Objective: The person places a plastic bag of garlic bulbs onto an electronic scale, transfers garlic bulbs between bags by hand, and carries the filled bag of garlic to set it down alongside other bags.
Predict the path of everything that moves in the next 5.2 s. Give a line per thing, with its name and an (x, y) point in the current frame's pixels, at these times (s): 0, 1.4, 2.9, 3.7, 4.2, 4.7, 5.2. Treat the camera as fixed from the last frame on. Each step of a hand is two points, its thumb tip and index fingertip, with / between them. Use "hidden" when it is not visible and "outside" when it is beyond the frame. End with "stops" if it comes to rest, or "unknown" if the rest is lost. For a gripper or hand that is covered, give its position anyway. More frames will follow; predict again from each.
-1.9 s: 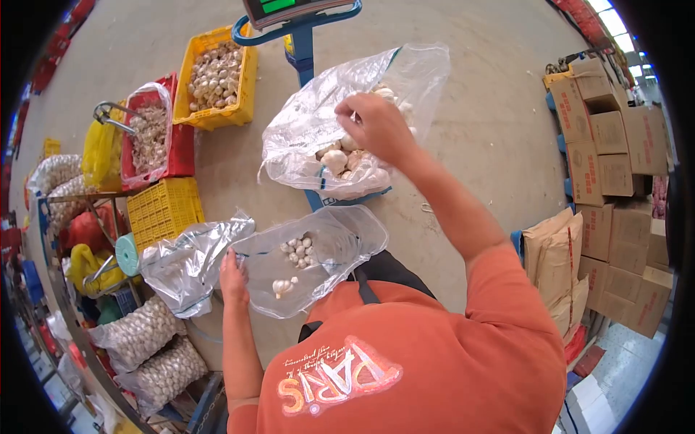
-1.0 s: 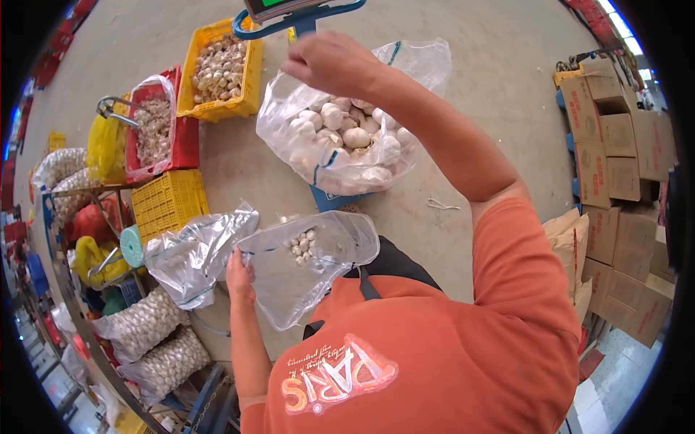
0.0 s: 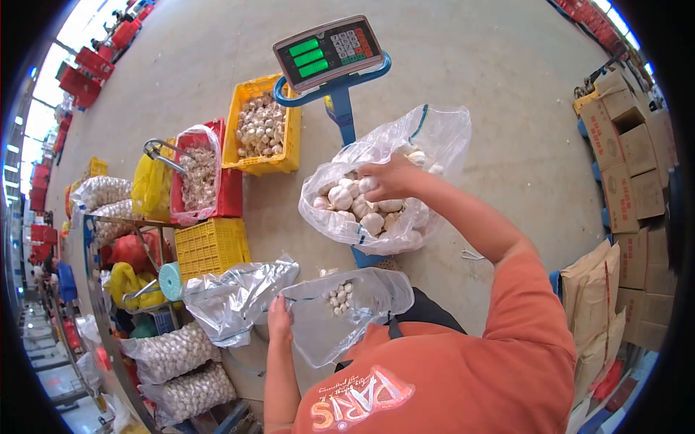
translucent mesh bag with a few garlic bulbs: (342, 311) (330, 313) (332, 306) (339, 310) (342, 308) (344, 306) (328, 317)
right hand: (372, 195)/(366, 177) (368, 342)/(367, 335) (402, 207)/(396, 181) (390, 173)/(390, 157) (360, 194)/(364, 173) (355, 195)/(352, 175) (388, 341)/(379, 319)

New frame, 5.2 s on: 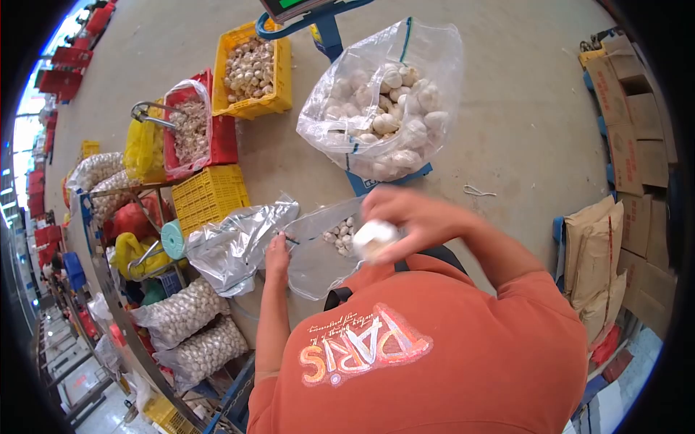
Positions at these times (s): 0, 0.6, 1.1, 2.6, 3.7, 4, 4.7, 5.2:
translucent mesh bag with a few garlic bulbs: (326, 247) (321, 265) (330, 260) (337, 243) (328, 255) (326, 247) (333, 245) (338, 248)
left hand: (280, 232)/(292, 240) (259, 266)/(273, 271) (262, 258)/(276, 261) (273, 232)/(285, 237) (271, 236)/(284, 240) (266, 235)/(278, 237) (267, 229)/(278, 232) (274, 230)/(285, 234)
right hand: (386, 261)/(375, 236) (397, 72)/(401, 72) (375, 125)/(372, 122) (364, 95)/(364, 87) (433, 100)/(408, 88) (421, 112)/(407, 89) (393, 143)/(387, 126) (411, 90)/(410, 84)

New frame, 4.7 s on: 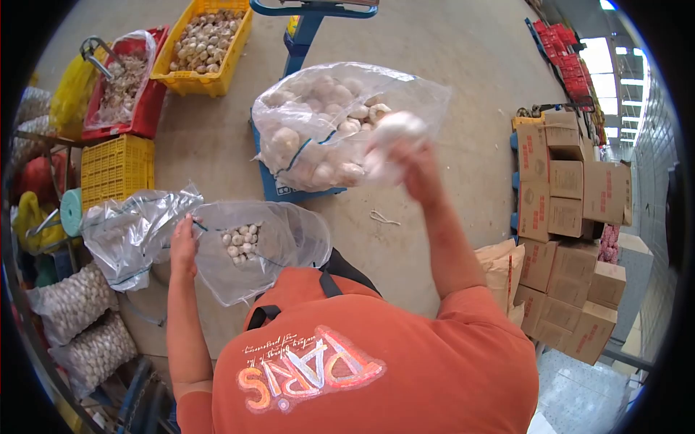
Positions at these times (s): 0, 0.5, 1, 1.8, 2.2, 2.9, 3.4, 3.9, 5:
translucent mesh bag with a few garlic bulbs: (256, 246) (261, 251) (260, 243) (257, 253) (259, 251) (258, 241) (264, 245) (268, 242) (272, 240)
white garlic bulb: hidden hidden hidden hidden hidden hidden (374, 115) (267, 256) hidden
left hand: (188, 217)/(199, 223) (195, 219)/(206, 226) (196, 214)/(208, 221) (201, 210)/(212, 218) (195, 216)/(206, 224) (194, 209)/(205, 213) (200, 207)/(211, 214) (207, 201)/(217, 208) (206, 204)/(216, 211)
right hand: (378, 151)/(371, 133) (372, 109)/(373, 103) (360, 106)/(365, 95) (296, 259)/(276, 218) (381, 123)/(385, 118) (354, 148)/(347, 141) (381, 132)/(385, 107) (272, 262)/(265, 248) (370, 146)/(376, 143)

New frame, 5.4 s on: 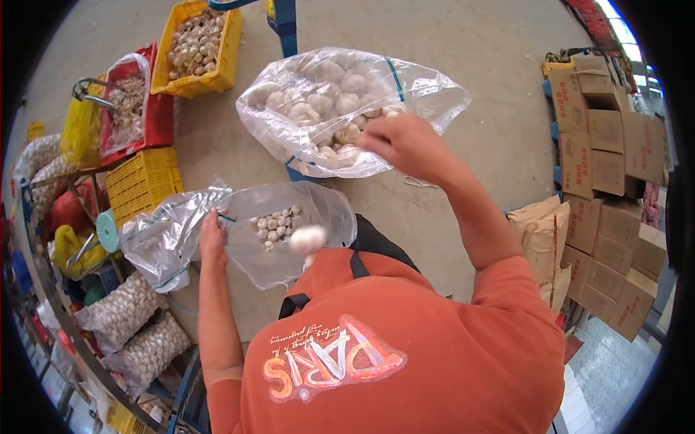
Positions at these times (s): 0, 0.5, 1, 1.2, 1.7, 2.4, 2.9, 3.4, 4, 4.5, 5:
translucent mesh bag with a few garlic bulbs: (285, 230) (285, 232) (282, 229) (264, 233) (269, 239) (272, 229) (273, 231) (269, 231) (265, 232) (276, 227) (277, 226)
cream garlic bulb: (347, 135) (346, 130) (331, 169) (265, 242) hidden hidden hidden hidden hidden hidden hidden
white garlic bulb: hidden hidden hidden hidden hidden hidden hidden (362, 111) (240, 236) hidden hidden
left hand: (212, 210)/(224, 214) (211, 210)/(225, 213) (211, 205)/(223, 207) (207, 208)/(220, 210) (202, 217)/(215, 219) (200, 212)/(212, 213) (199, 208)/(211, 212) (197, 213)/(209, 215) (198, 213)/(210, 216) (199, 212)/(211, 214) (201, 208)/(214, 211)
right hand: (370, 143)/(373, 141) (347, 142)/(341, 121) (343, 157)/(322, 153) (282, 232)/(270, 219) (398, 128)/(377, 115) (368, 142)/(367, 134) (364, 144)/(364, 139) (365, 124)/(368, 109) (258, 259)/(252, 232) (336, 96)/(334, 114) (297, 9)/(294, 20)

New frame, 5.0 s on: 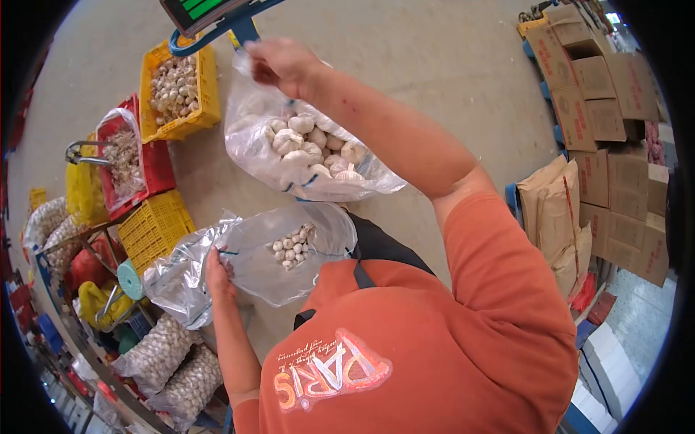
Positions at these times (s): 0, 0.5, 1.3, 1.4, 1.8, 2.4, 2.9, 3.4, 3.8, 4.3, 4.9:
translucent mesh bag with a few garlic bulbs: (287, 251) (285, 251) (283, 251) (285, 252) (286, 252) (287, 265) (286, 255) (283, 253) (281, 256) stops
large clear sack of garlic: (304, 136) (311, 125) (296, 121) (296, 121) (301, 121) (302, 121) (288, 127) (305, 137) stops
right hand: (248, 45)/(249, 56) (325, 208)/(318, 196) (304, 132)/(297, 119) (299, 137)/(290, 121) (291, 142)/(282, 113) (308, 193)/(308, 177) (239, 125)/(243, 135) (310, 155)/(292, 149) (307, 171)/(282, 154) (300, 140)/(298, 110) (306, 157)/(298, 142)

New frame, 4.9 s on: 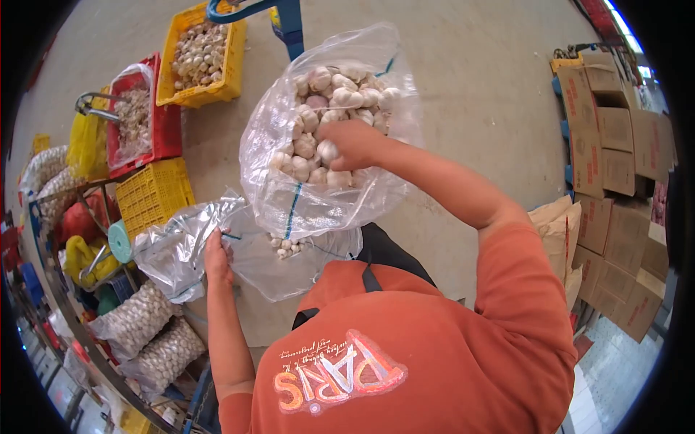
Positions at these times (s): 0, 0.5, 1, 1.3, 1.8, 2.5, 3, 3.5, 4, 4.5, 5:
translucent mesh bag with a few garlic bulbs: (288, 255) (281, 255) (274, 256) (276, 259) (274, 265) (237, 300) (249, 287) (257, 275) (255, 275) (241, 297) (219, 295)
right hand: (335, 157)/(329, 140) (332, 133)/(330, 121) (321, 304)/(302, 271) (296, 289)/(291, 282) (336, 252)/(356, 246) (279, 321)/(299, 318) (289, 283)/(305, 284) (303, 269)/(322, 277) (296, 282)/(308, 286) (253, 295)/(255, 292) (221, 321)/(229, 321)

